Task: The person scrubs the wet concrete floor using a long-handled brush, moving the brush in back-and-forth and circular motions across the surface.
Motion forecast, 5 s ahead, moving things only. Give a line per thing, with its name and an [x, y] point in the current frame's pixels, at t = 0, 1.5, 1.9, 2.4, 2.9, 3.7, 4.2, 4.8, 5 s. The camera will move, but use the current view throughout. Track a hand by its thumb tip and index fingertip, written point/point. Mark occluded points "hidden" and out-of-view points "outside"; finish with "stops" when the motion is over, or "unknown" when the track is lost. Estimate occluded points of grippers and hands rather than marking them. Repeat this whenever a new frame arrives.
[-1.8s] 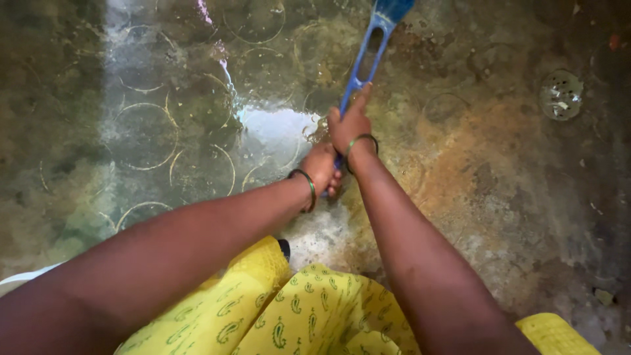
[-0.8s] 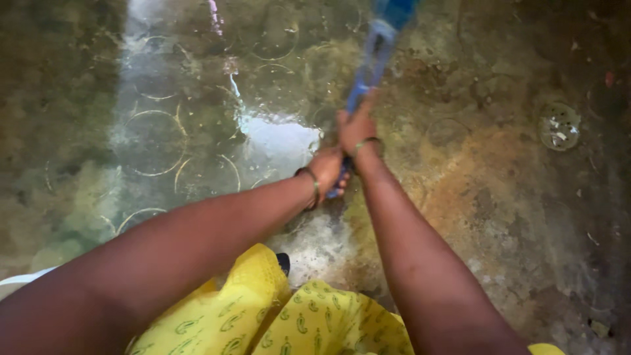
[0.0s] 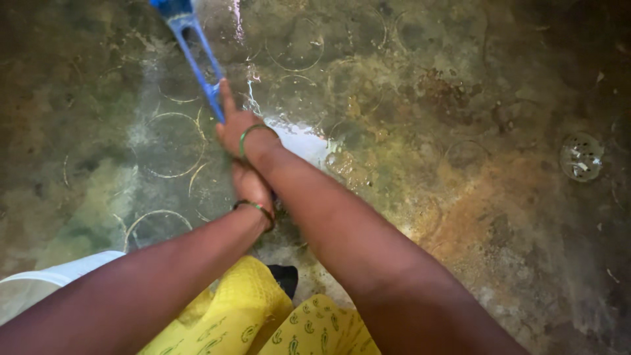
blue long-handled scrub brush: [200, 57] [317, 24] [410, 84] [255, 46] [416, 73] [385, 75] [339, 81] [406, 108] [389, 95]
left hand: [248, 153]/[258, 150] [317, 121]/[328, 133] [349, 156]/[349, 163] [283, 146]/[291, 148] [363, 145]/[361, 155] [343, 166]/[349, 178] [321, 185]/[325, 186] [348, 182]/[352, 196] [339, 183]/[344, 191]
right hand: [222, 127]/[233, 76] [307, 91]/[335, 54] [357, 119]/[401, 106] [262, 116]/[284, 68] [369, 112]/[409, 101] [347, 133]/[385, 109] [313, 144]/[346, 114] [357, 146]/[401, 130] [344, 141]/[387, 121]

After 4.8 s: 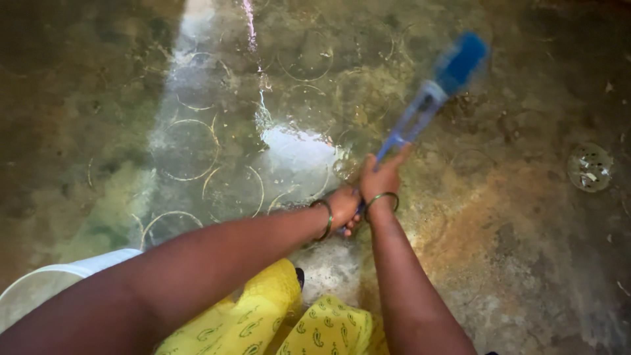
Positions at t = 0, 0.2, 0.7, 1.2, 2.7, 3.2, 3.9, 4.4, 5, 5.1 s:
blue long-handled scrub brush: [413, 118] [396, 106] [279, 108] [409, 117] [326, 92] [507, 116] [579, 148] [467, 124] [514, 136] [462, 130]
left hand: [357, 190]/[362, 204] [349, 191]/[353, 198] [315, 206]/[321, 208] [350, 191]/[354, 197] [348, 186]/[356, 198] [480, 200]/[487, 206] [518, 204]/[521, 203] [460, 218]/[464, 225] [473, 220]/[478, 226] [451, 222]/[457, 231]
right hand: [365, 155]/[408, 139] [353, 150]/[395, 131] [285, 177]/[304, 136] [359, 153]/[402, 142] [324, 156]/[347, 116] [468, 162]/[507, 141] [514, 169]/[559, 163] [449, 185]/[482, 151] [468, 189]/[505, 161] [443, 197]/[468, 157]

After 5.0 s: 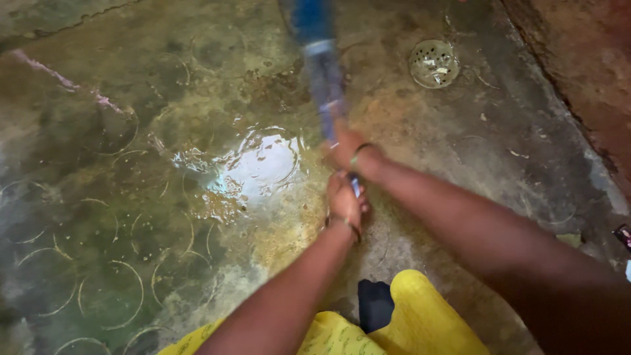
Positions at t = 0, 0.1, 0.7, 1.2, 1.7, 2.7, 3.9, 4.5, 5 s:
blue long-handled scrub brush: [326, 81] [278, 105] [369, 19] [491, 137] [472, 112] [513, 181] [267, 163] [365, 105] [284, 141]
left hand: [346, 173]/[354, 176] [328, 188]/[339, 192] [353, 89]/[359, 107] [413, 189]/[414, 201] [431, 190]/[431, 198] [426, 217]/[423, 218] [358, 211]/[369, 213] [370, 199]/[379, 207] [367, 202]/[375, 198]
right hand: [326, 149]/[339, 105] [304, 172]/[303, 124] [356, 80]/[360, 67] [446, 148]/[477, 146] [445, 144]/[460, 137] [465, 182]/[502, 184] [313, 207]/[303, 162] [357, 168]/[374, 147] [331, 196]/[322, 157]

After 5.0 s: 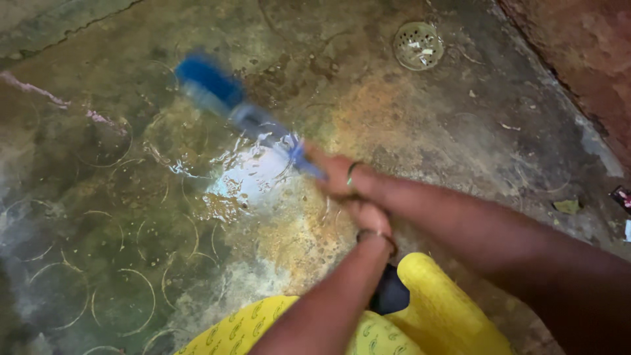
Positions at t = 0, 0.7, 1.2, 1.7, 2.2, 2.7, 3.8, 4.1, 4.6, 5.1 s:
blue long-handled scrub brush: [268, 133] [230, 123] [318, 44] [155, 116] [197, 90] [29, 206] [2, 248] [71, 132] outside outside
left hand: [357, 186]/[365, 181] [305, 187]/[307, 176] [330, 137]/[337, 140] [226, 189]/[230, 193] [234, 191]/[235, 187] [171, 235]/[173, 228] [165, 251]/[166, 248] [150, 226]/[153, 224] [138, 283]/[144, 276] [92, 252]/[106, 248]
right hand: [321, 183]/[308, 146] [281, 180]/[274, 133] [308, 111]/[326, 82] [181, 173]/[193, 130] [202, 158]/[221, 116] [118, 238]/[88, 202] [115, 268]/[68, 231] [114, 202]/[112, 148] [79, 319]/[20, 291] [49, 264]/outside

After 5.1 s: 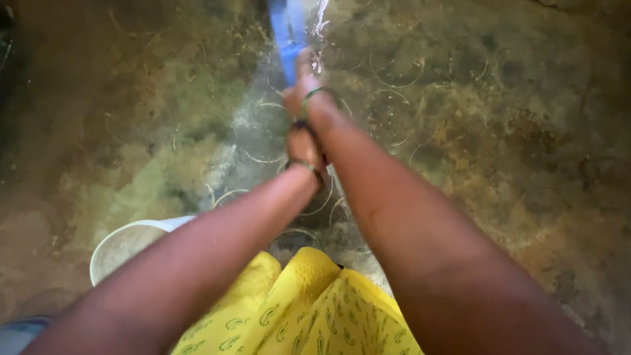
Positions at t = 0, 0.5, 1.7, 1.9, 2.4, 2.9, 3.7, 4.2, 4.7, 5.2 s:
blue long-handled scrub brush: [288, 25] [206, 93] [352, 66] [338, 79] [413, 71] [446, 78] [434, 57] [355, 103] [513, 136] [561, 185]
left hand: [315, 125]/[321, 131] [301, 154]/[309, 149] [373, 181]/[377, 181] [365, 188]/[368, 188] [384, 184]/[389, 183] [397, 173]/[401, 181] [392, 147]/[394, 161] [387, 203]/[392, 211] [462, 226]/[468, 233] [487, 263]/[491, 265]
right hand: [293, 106]/[301, 55] [262, 148]/[246, 101] [350, 137]/[373, 99] [342, 153]/[361, 113] [380, 136]/[412, 106] [394, 130]/[433, 107] [387, 109]/[425, 83] [361, 173]/[380, 134] [465, 187]/[508, 165] [495, 222]/[547, 214]

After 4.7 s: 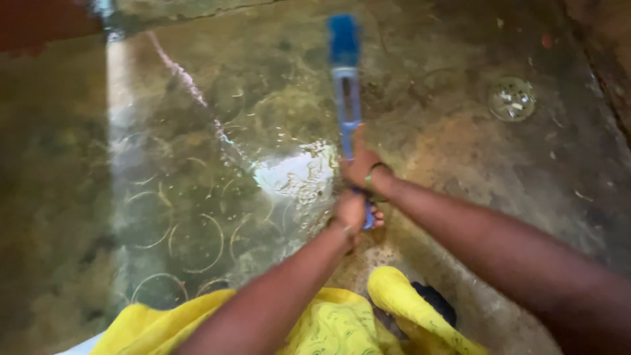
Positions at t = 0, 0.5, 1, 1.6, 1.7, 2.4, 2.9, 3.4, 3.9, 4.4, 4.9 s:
blue long-handled scrub brush: [348, 101] [407, 114] [370, 163] [348, 158] [339, 159] [354, 126] [431, 60] [537, 119] [587, 245] [587, 261] [588, 248]
left hand: [364, 193]/[372, 194] [400, 209]/[404, 209] [412, 250]/[411, 247] [405, 235]/[406, 238] [405, 232]/[404, 233] [395, 213]/[401, 215] [430, 121]/[432, 136] [472, 184]/[470, 192] [481, 252]/[466, 259] [473, 264]/[462, 265] [479, 256]/[465, 257]
right hand: [343, 161]/[363, 124] [385, 173]/[417, 142] [380, 232]/[392, 188] [370, 221]/[374, 178] [367, 221]/[369, 178] [370, 193]/[385, 148] [420, 98]/[424, 95] [481, 143]/[481, 151] [509, 231]/[508, 240] [505, 242]/[496, 254] [508, 233]/[497, 245]

